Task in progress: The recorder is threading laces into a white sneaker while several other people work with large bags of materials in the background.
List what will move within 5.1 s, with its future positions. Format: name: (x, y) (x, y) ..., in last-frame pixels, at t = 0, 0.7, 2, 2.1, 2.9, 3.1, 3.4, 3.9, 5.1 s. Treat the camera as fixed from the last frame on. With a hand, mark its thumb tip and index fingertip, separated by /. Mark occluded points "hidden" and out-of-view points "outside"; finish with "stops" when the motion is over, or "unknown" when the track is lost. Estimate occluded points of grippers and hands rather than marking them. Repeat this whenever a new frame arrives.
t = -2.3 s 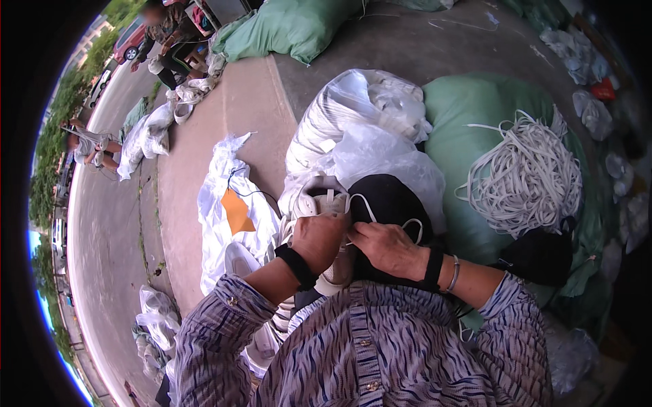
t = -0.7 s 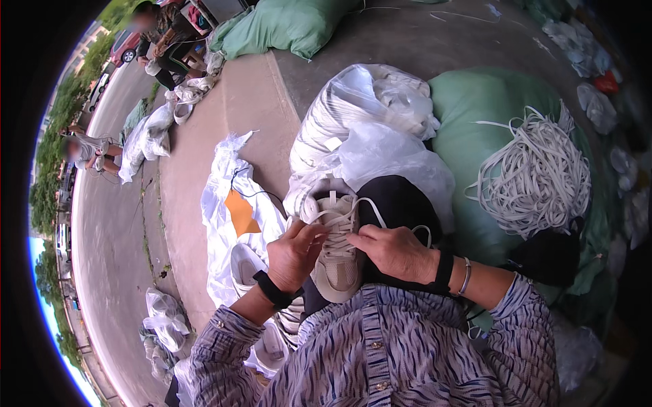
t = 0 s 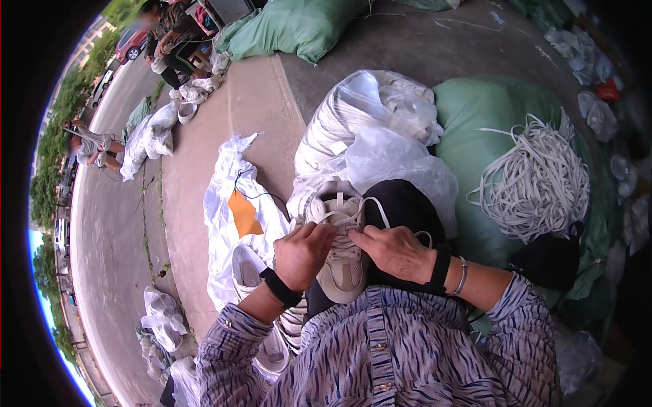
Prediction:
left hand: (331, 239)/(328, 234) (330, 233)/(326, 233) (322, 222)/(318, 231) (321, 223)/(318, 232) (319, 224)/(318, 239) (315, 218)/(312, 233) (324, 230)/(317, 222) (332, 216)/(332, 207) (302, 219)/(309, 222)
right hand: (371, 247)/(357, 234) (369, 247)/(354, 233) (443, 193)/(432, 189) (450, 191)/(439, 187) (363, 259)/(358, 255) (371, 247)/(362, 251) (518, 170)/(507, 166) (403, 194)/(398, 192) (374, 222)/(371, 219)

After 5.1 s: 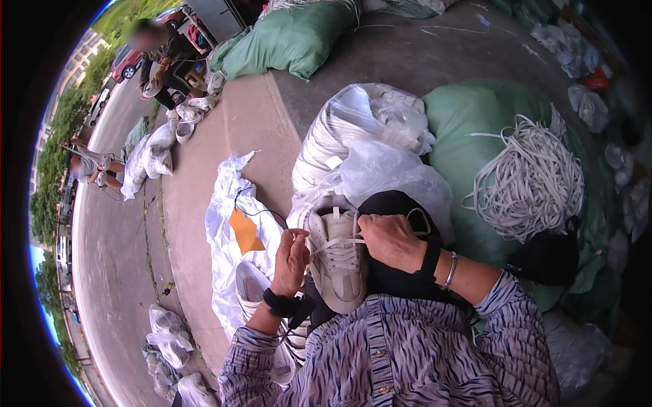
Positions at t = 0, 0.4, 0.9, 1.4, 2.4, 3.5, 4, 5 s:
white shoelace: (341, 245) (342, 245) (342, 247) (342, 247) (356, 230) (333, 244) (344, 257) (339, 236)
left hand: (301, 233)/(308, 236) (301, 239)/(308, 229) (317, 242)/(314, 245) (319, 236)/(315, 231) (348, 250)/(354, 232) (313, 247)/(320, 228) (318, 243)/(314, 236) (271, 195)/(282, 202)
right hand: (371, 233)/(368, 230) (369, 230)/(368, 230) (366, 228)/(366, 228) (365, 226)/(363, 225) (353, 134)/(348, 145) (354, 98)/(339, 95) (326, 235)/(325, 234) (381, 143)/(373, 149)

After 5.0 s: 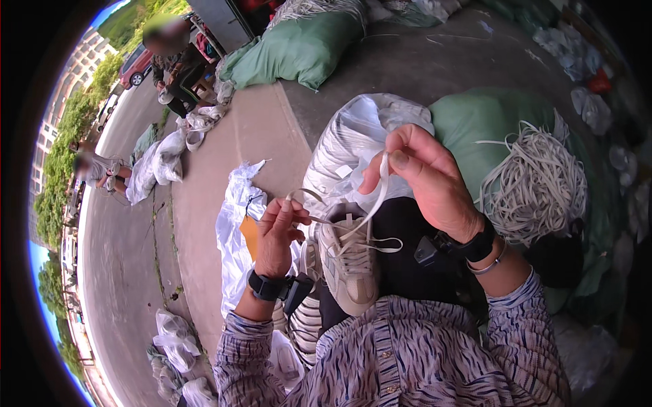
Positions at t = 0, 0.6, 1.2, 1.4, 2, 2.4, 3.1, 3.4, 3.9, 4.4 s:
white shoelace: (354, 239) (355, 242) (353, 247) (349, 246) (348, 245) (352, 248) (355, 248) (351, 255) (352, 253) (353, 248)
left hand: (287, 201)/(297, 207) (327, 245)/(317, 242) (269, 239)/(282, 247) (233, 229)/(239, 226) (212, 225)/(222, 219) (314, 241)/(320, 246) (324, 239)/(329, 249) (325, 238)/(332, 249) stops
right hand: (395, 151)/(388, 156) (386, 206)/(377, 202) (384, 229)/(386, 232) (384, 231)/(387, 233) (376, 229)/(378, 231) (376, 228)/(373, 225) (387, 171)/(391, 168) (359, 245)/(367, 236) (377, 240)/(374, 240) (378, 231)/(375, 238)

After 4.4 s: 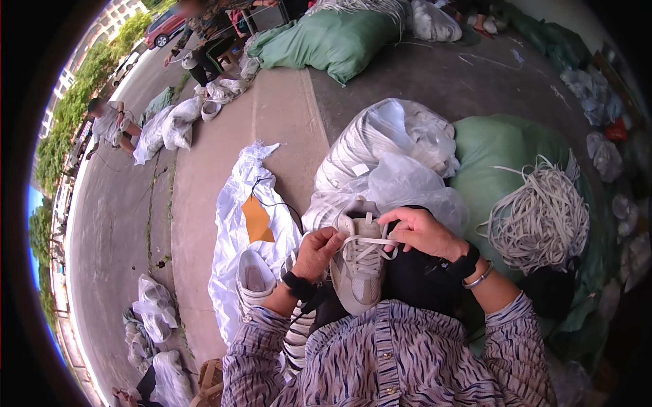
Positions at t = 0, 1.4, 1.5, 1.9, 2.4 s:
white sneaker: (360, 260) (360, 259) (358, 260) (342, 265) (329, 239)
white shoelace: (365, 247) (365, 245) (361, 249) (343, 256) (318, 234)
left hand: (342, 234)/(343, 247) (329, 235)/(336, 245) (324, 223)/(335, 238) (325, 228)/(331, 220) (281, 201)/(294, 195)
right hand: (393, 234)/(388, 241) (406, 224)/(405, 219) (394, 235)/(391, 231) (381, 243)/(372, 234) (380, 201)/(369, 189)

